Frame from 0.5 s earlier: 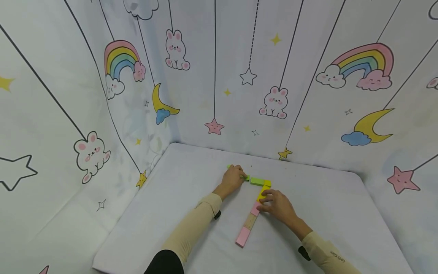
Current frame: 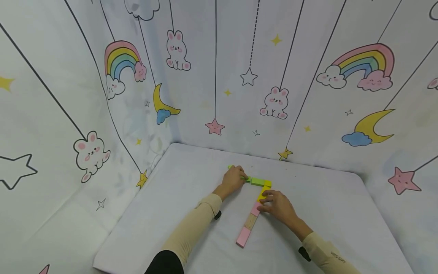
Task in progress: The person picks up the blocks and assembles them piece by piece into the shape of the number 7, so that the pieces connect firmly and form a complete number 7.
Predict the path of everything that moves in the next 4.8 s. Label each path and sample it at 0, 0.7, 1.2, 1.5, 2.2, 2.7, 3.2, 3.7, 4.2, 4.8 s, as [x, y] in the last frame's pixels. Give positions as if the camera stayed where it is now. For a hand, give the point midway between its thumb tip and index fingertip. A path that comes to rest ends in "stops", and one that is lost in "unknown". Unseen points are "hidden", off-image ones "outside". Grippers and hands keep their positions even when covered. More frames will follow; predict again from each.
left hand: [248, 180] [248, 181] [248, 181] [248, 181] [249, 177] [240, 172] [235, 171] [234, 173] [232, 170] [235, 172]

